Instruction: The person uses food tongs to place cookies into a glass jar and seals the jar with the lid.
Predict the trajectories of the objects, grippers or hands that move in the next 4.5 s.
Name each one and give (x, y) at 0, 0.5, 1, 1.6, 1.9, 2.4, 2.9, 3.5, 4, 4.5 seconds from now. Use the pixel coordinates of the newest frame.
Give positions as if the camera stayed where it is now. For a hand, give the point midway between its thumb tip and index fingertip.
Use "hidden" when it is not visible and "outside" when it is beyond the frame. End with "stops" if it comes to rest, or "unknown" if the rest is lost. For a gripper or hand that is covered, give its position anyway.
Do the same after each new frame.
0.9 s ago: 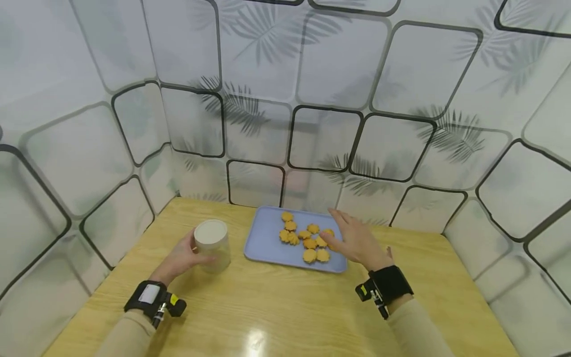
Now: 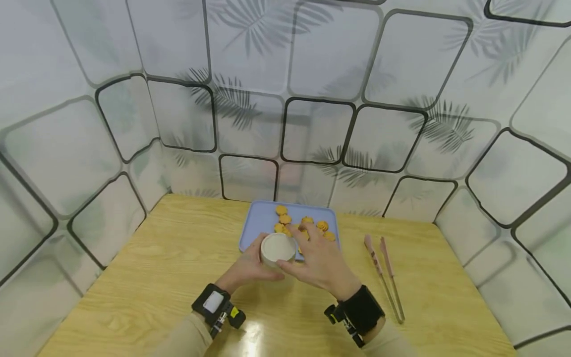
clear glass jar: (278, 264) (286, 274) (286, 275) (287, 277) (286, 279) (286, 274) stops
round white jar lid: (277, 249) (288, 256) (288, 257) (288, 260) (287, 264) (288, 257) (287, 258) (316, 250) (332, 283) (334, 288)
left hand: (280, 256) (293, 264) (295, 267) stops
right hand: (283, 244) (282, 252) (282, 255) (279, 263) (277, 265) (284, 256) (280, 258) (309, 248) (326, 278) (331, 280)

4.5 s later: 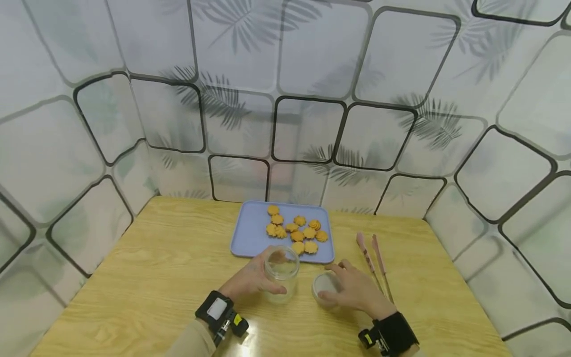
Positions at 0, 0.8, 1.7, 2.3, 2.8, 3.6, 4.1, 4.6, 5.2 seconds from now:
pink food tongs: (377, 272) (374, 270) (340, 263) (340, 261) (338, 256) (317, 268) (314, 270) (315, 268) (326, 261)
flower-shaped cookie: (311, 248) (311, 248) (311, 248) (310, 245) (310, 241) (281, 253) (280, 255) (280, 269) (280, 283)
right hand: (324, 280) (376, 276) (349, 271) (349, 270) (352, 269) (337, 281) (335, 283) (335, 284) (342, 274)

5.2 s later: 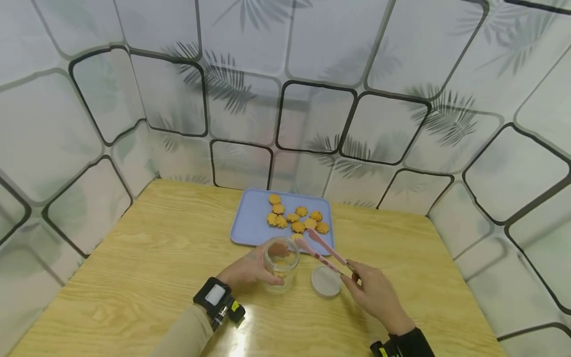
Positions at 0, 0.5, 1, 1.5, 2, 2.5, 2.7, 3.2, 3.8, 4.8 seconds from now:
pink food tongs: (330, 260) (323, 256) (327, 257) (328, 253) (319, 270) (317, 271) (317, 270) (317, 270) (335, 243) (328, 240)
flower-shaped cookie: (297, 238) (297, 238) (300, 237) (296, 227) (283, 244) (282, 247) (282, 247) hidden hidden hidden
right hand: (342, 268) (332, 265) (338, 269) (343, 268) (336, 283) (335, 284) (336, 284) (334, 282) (342, 253) (339, 249)

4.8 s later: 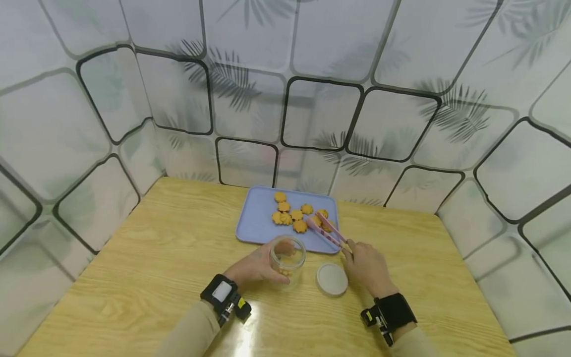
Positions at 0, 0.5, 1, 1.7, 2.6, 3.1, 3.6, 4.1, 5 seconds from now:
pink food tongs: (334, 238) (336, 244) (332, 261) (323, 267) (321, 267) (321, 267) (329, 241) (320, 245) (332, 247)
flower-shaped cookie: (316, 221) (311, 223) (299, 236) (289, 246) (287, 246) hidden hidden hidden hidden
right hand: (344, 247) (347, 256) (347, 274) (341, 281) (339, 279) (339, 279) (340, 254) (331, 256) (344, 260)

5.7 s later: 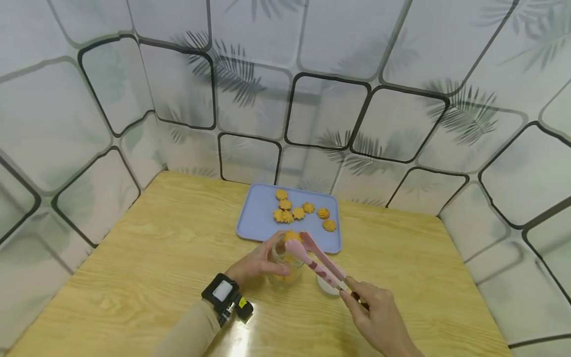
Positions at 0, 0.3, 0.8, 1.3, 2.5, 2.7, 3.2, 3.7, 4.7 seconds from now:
pink food tongs: (326, 270) (326, 272) (326, 274) (324, 274) (319, 231) (319, 229) (324, 233) (326, 241) (322, 270)
flower-shaped cookie: (298, 213) (298, 213) (298, 213) (298, 213) (299, 213) (301, 211) (302, 214) (297, 215) (289, 243)
right hand: (341, 285) (342, 289) (342, 290) (342, 290) (328, 243) (328, 242) (334, 243) (340, 257) (340, 287)

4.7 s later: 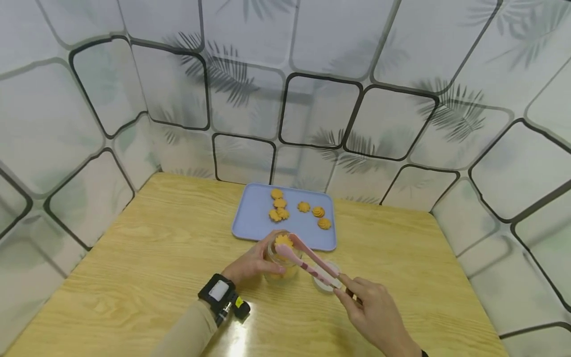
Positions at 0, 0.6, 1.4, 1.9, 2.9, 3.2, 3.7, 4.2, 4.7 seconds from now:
pink food tongs: (317, 267) (316, 267) (334, 254) (344, 243) (335, 240) (335, 238) (335, 240) (328, 252) (320, 264)
flower-shaped cookie: (324, 223) (324, 223) (324, 223) (324, 223) (319, 224) (320, 223) (317, 224) (296, 227) (282, 243)
right hand: (335, 283) (333, 283) (347, 271) (355, 256) (346, 251) (347, 255) (347, 256) (346, 266) (337, 277)

